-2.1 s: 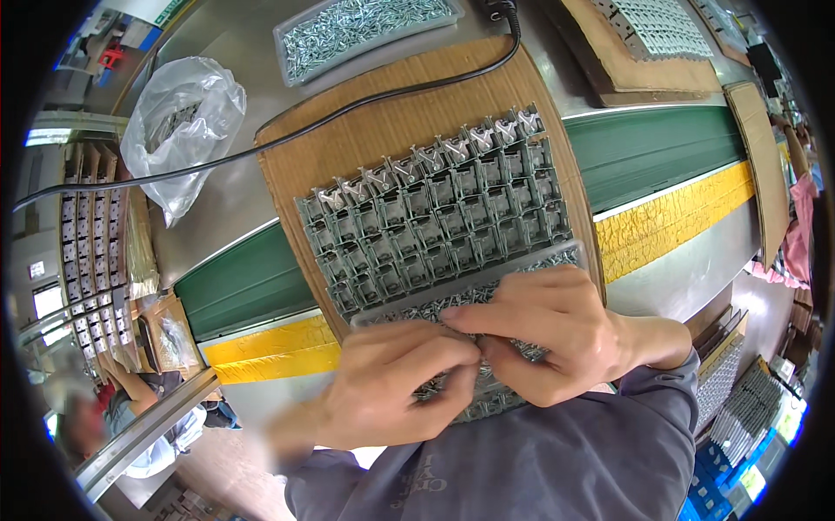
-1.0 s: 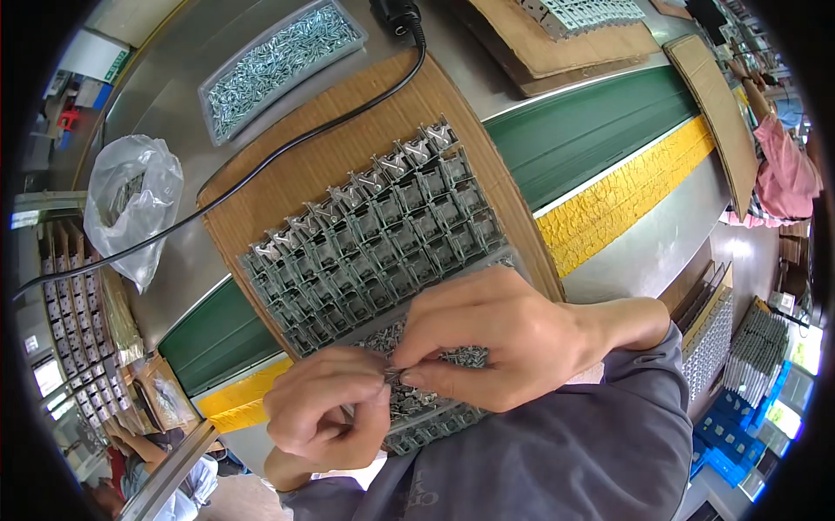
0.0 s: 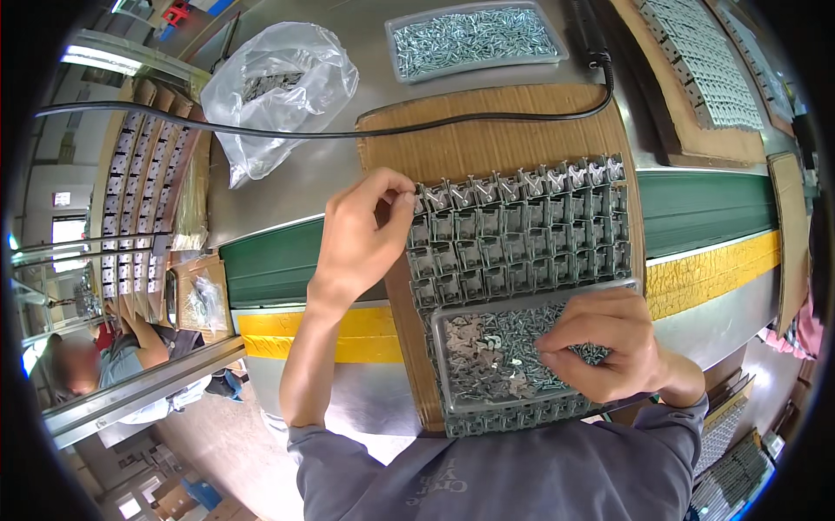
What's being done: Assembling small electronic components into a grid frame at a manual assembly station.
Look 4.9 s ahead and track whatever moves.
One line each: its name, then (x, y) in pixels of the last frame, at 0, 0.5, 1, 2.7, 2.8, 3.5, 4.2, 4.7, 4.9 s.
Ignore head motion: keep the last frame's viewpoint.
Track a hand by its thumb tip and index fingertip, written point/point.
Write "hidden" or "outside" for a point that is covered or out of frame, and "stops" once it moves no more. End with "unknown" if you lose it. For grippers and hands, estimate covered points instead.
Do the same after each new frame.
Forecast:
clear plastic tray of screws and flat metal pieces: (532, 349) (531, 345) (531, 388) (532, 358) stops
cardboard sheet with grid of metal brackets: (515, 245) (515, 245) (515, 245) (518, 230) (518, 227) (508, 232) stops
small flat metal piece with pin: (417, 199) (405, 172) stops
left hand: (403, 199)/(405, 191) (444, 368)/(434, 360) (445, 403)/(439, 403) (383, 343)/(391, 303) (385, 342)/(392, 303) (462, 388)/(466, 357) (488, 371)/(492, 372) (490, 380)/(506, 370) (503, 378)/(517, 363)
right hand: (552, 354)/(546, 346) (628, 343)/(634, 280) (617, 375)/(628, 327) (641, 305)/(644, 254) (641, 305)/(644, 255) (614, 362)/(626, 328) (571, 358)/(570, 351) (562, 364)/(567, 365) (561, 368)/(566, 367)

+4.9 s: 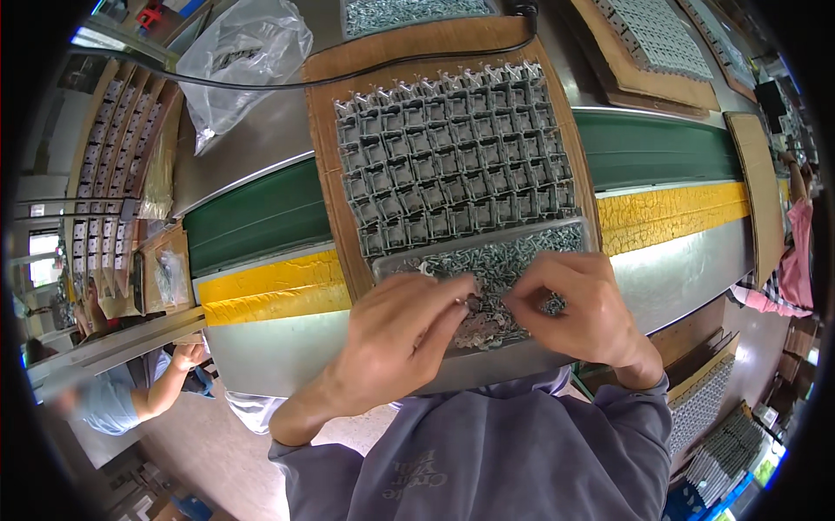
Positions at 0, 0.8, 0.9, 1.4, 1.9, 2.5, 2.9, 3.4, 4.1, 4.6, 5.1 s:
small flat metal piece with pin: (472, 302) (521, 294) (515, 294) (532, 178) (536, 102) hidden hidden hidden hidden hidden hidden
left hand: (453, 311)/(464, 288) (502, 311)/(510, 297) (504, 305)/(512, 289) (533, 83)/(525, 80) (532, 97)/(525, 92) (527, 91)/(520, 87) (333, 296)/(313, 338) (371, 353)/(362, 337) (300, 359)/(306, 338) (291, 358)/(295, 340) (310, 356)/(305, 344)
right hand: (517, 302)/(520, 296) (531, 299)/(507, 264) (535, 293)/(516, 263) (526, 273)/(524, 255) (532, 275)/(531, 256) (535, 293)/(529, 272) (583, 246)/(576, 238) (572, 251)/(562, 239) (575, 258)/(567, 246) (567, 260)/(561, 250) (577, 243)/(570, 232)

